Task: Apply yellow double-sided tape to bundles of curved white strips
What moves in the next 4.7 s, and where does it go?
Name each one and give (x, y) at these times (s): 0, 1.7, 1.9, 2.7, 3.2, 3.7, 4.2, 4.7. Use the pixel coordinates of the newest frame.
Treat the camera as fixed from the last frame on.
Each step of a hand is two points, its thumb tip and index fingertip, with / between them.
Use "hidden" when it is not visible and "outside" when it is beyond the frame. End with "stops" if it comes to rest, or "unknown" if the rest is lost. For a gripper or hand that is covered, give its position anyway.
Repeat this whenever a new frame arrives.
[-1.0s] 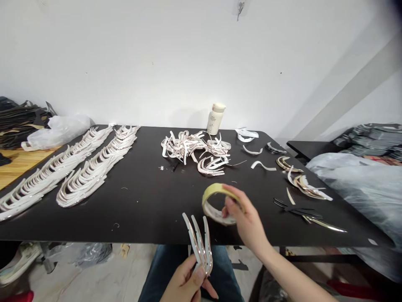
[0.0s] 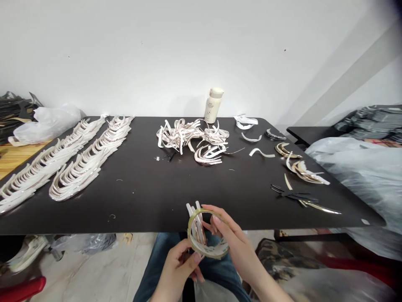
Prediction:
yellow tape roll: (208, 234) (207, 246) (207, 247) (208, 231) (214, 218) (196, 221) (196, 212) (199, 196)
bundle of curved white strips: (198, 228) (196, 226) (195, 224) (194, 215) (194, 228) (198, 238) (198, 235) (196, 228)
right hand: (214, 215)/(203, 208) (216, 232)/(201, 221) (217, 235)/(204, 223) (219, 250)/(205, 228) (223, 225)/(210, 213) (200, 230)/(188, 220) (198, 219)/(187, 210) (192, 204)/(190, 200)

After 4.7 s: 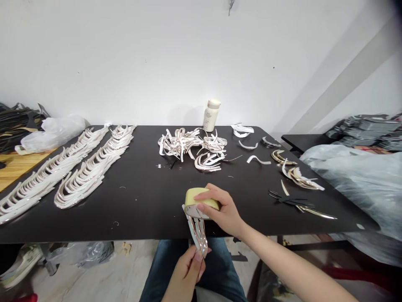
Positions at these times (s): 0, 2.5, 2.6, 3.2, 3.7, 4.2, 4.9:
yellow tape roll: (201, 202) (231, 187) stops
bundle of curved white strips: (199, 235) (199, 263) (207, 258) (196, 233) (198, 241) (195, 235) (196, 233)
left hand: (203, 248)/(212, 255) (211, 271)/(205, 237) (213, 255)/(210, 248) (189, 240)/(201, 249) (193, 249)/(205, 283) (187, 245)/(200, 269) (188, 247)/(197, 263)
right hand: (195, 209)/(192, 206) (207, 268)/(212, 284) (208, 267)/(210, 280) (197, 239)/(201, 252) (195, 248)/(196, 262) (192, 247)/(187, 258) (191, 246)/(191, 260)

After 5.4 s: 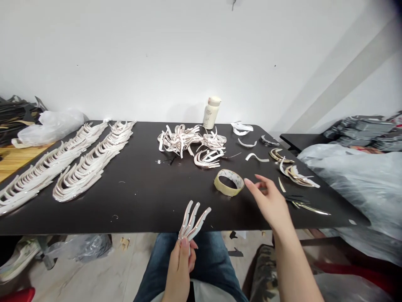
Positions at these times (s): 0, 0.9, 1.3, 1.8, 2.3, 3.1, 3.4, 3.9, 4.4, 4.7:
yellow tape roll: (229, 182) (193, 224) (190, 230) (192, 219) (204, 209) (201, 199) (201, 210) (205, 205) (204, 195) (199, 193)
bundle of curved white strips: (192, 223) (186, 234) (190, 221) (185, 232) (188, 228) (188, 226) (187, 228) (188, 224) stops
left hand: (184, 237)/(196, 250) (184, 236)/(195, 244) (186, 238)/(194, 246) (187, 238)/(195, 246) (187, 238)/(195, 245) (185, 237)/(195, 241) stops
right hand: (245, 183)/(251, 179) (199, 233)/(191, 220) (197, 235)/(187, 223) (198, 227)/(191, 211) (202, 219)/(199, 204) (200, 209)/(196, 196) (204, 220)/(201, 206) (208, 209)/(205, 196) (201, 208)/(197, 194) (198, 201)/(194, 187)

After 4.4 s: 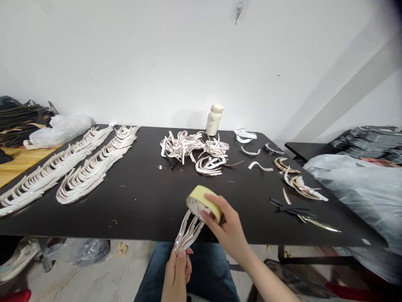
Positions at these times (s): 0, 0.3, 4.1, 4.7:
yellow tape roll: (204, 204) (199, 201) (226, 206) (232, 204)
bundle of curved white strips: (188, 232) (187, 231) (43, 184) hidden
left hand: (182, 247)/(191, 253) (182, 248)/(191, 252) (71, 177)/(66, 188) (212, 171)/(210, 167)
right hand: (200, 217)/(197, 202) (198, 209)/(194, 195) (237, 197)/(230, 194) (246, 198)/(239, 194)

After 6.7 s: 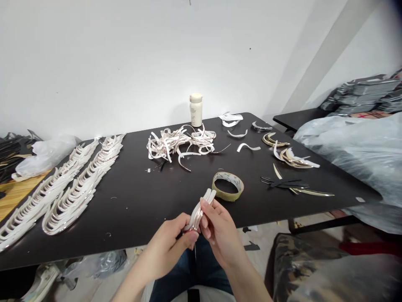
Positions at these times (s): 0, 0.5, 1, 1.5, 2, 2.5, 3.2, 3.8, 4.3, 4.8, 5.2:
yellow tape roll: (227, 185) (227, 185) (227, 185) (227, 185) (227, 185) (227, 185) (227, 185) (227, 185) (219, 196) (194, 236) (189, 231)
bundle of curved white strips: (200, 213) (185, 229) (184, 233) (186, 235) (185, 233) (186, 236) (188, 237) (188, 238) (185, 229) (183, 216) (180, 217)
left hand: (197, 232)/(195, 242) (191, 252)/(187, 275) (192, 256)/(197, 273) (197, 262)/(204, 274) (193, 258)/(201, 272) (194, 261)/(204, 274) (196, 261)/(206, 274) (194, 261)/(203, 275) (193, 248)/(200, 262) (192, 242)/(198, 264) (191, 244)/(193, 261)
right hand: (201, 198)/(205, 216) (183, 234)/(195, 249) (186, 236)/(193, 253) (188, 249)/(192, 264) (190, 243)/(191, 261) (192, 245)/(193, 262) (192, 245)/(198, 269) (233, 203)/(231, 202) (230, 191)/(232, 196) (202, 237)/(198, 228) (197, 233)/(186, 215)

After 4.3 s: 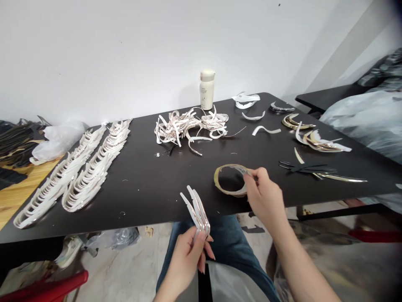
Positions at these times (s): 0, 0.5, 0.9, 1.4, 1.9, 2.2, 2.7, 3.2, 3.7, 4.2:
yellow tape roll: (232, 180) (208, 217) (202, 212) (203, 203) (204, 192) (196, 201) (199, 181) (192, 173) (192, 188) (197, 206)
bundle of curved white strips: (197, 211) (195, 198) (192, 199) (199, 216) (201, 216) (201, 217) (200, 212) (199, 208) (201, 213) (201, 218)
left hand: (205, 228)/(211, 241) (204, 223)/(209, 242) (204, 224)/(206, 240) (203, 222)/(214, 232) (207, 224)/(215, 229) (207, 223)/(216, 229) (205, 220)/(215, 226) (206, 222)/(215, 227) (206, 223)/(216, 233) (206, 221)/(215, 233)
right hand: (246, 174)/(246, 179) (215, 219)/(211, 209) (209, 215)/(198, 197) (206, 204)/(210, 195) (202, 199)/(216, 194) (204, 204)/(209, 198) (199, 187)/(210, 182) (194, 178)/(204, 174) (197, 190)/(203, 184) (211, 210)/(211, 206)

